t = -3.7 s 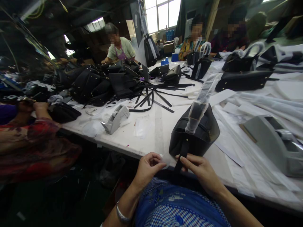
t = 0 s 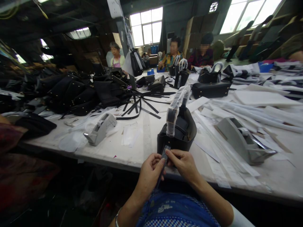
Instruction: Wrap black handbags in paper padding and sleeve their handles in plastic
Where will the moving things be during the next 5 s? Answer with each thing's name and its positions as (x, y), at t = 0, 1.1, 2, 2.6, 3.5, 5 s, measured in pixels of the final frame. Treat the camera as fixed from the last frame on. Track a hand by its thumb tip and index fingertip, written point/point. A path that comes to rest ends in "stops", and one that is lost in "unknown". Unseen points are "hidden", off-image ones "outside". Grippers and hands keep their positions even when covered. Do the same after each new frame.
black handbag: (177, 134) (177, 139) (178, 140) (177, 137) (177, 136) (179, 143)
clear plastic sleeve: (163, 161) (163, 160) (165, 162) (167, 162) (170, 163) (171, 155)
left hand: (167, 158)/(164, 159) (170, 163)/(162, 159) (168, 165)/(165, 161) (168, 164)/(169, 165) (172, 168)/(173, 174) (174, 148)/(161, 134)

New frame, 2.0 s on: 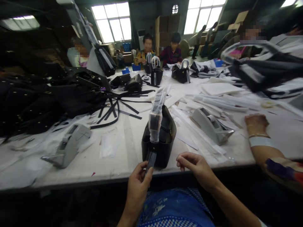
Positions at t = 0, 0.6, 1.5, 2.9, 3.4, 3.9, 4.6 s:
black handbag: (159, 139) (158, 136) (157, 135) (161, 142) (155, 133) (158, 146) (156, 149)
clear plastic sleeve: (151, 164) (152, 164) (154, 165) (155, 155) (140, 153) (130, 156) (118, 159)
left hand: (152, 168)/(150, 163) (151, 168)/(153, 167) (156, 171)/(158, 176) (157, 148)/(142, 136) (144, 131)/(141, 131) (126, 141)/(124, 138) (144, 160)/(154, 152)
right hand: (179, 158)/(178, 161) (154, 162)/(152, 167) (146, 165)/(144, 166) unknown

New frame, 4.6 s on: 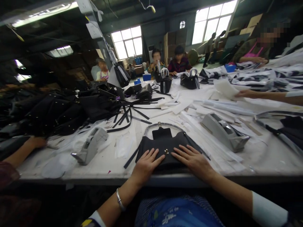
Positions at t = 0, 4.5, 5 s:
thin white paper sheet: hidden (173, 117) (168, 136)
right hand: (186, 159)/(171, 154) (185, 123)/(180, 128) (171, 162)/(167, 145)

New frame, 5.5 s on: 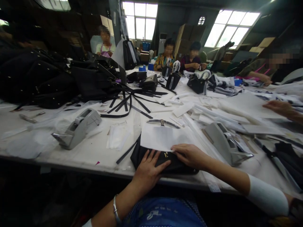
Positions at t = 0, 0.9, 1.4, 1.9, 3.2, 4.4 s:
black handbag: (163, 156) (164, 151) stops
thin white paper sheet: (166, 139) (164, 150) (169, 149) (170, 151) (167, 151) (167, 145)
left hand: (163, 174)/(171, 161) (161, 173)/(167, 160) (180, 182)/(177, 180) (166, 163)/(168, 150) (166, 168)/(166, 152) (161, 146)/(157, 142)
right hand: (178, 154)/(171, 152) (180, 171)/(166, 161) (180, 171)/(168, 161) (177, 160)/(169, 152) (178, 165)/(169, 154) (175, 145)/(173, 142)

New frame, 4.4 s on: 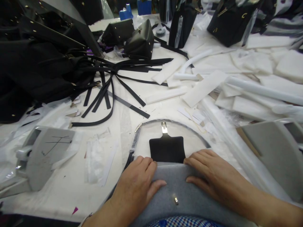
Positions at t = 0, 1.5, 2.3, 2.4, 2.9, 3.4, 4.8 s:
black handbag: (171, 186) (171, 184) (173, 192) (173, 192) (173, 192) (173, 189) (171, 185)
thin white paper sheet: (174, 190) (175, 186) (187, 211) (187, 217) outside stops
left hand: (164, 182)/(157, 172) (160, 176)/(154, 166) outside/(177, 185) outside/(177, 184) outside/(177, 186) outside/(177, 188) outside
right hand: (188, 177)/(185, 168) (181, 170)/(190, 172) (179, 170)/(186, 165) (181, 172)/(179, 156) (187, 192)/(175, 167) (169, 161)/(163, 147) (177, 215)/(175, 210)

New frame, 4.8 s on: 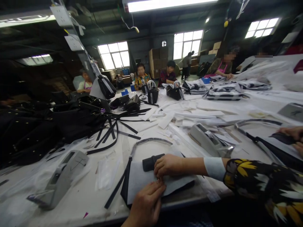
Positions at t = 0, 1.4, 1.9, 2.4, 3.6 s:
black handbag: (159, 177) (160, 176) (158, 166) hidden (159, 172)
white rectangular foam pad: (166, 120) (166, 120) (165, 123) (163, 122) (156, 176)
right hand: (158, 178)/(159, 180) (159, 180)/(158, 177) (166, 122)/(165, 118) (157, 129)/(158, 130) (161, 187)/(152, 177)

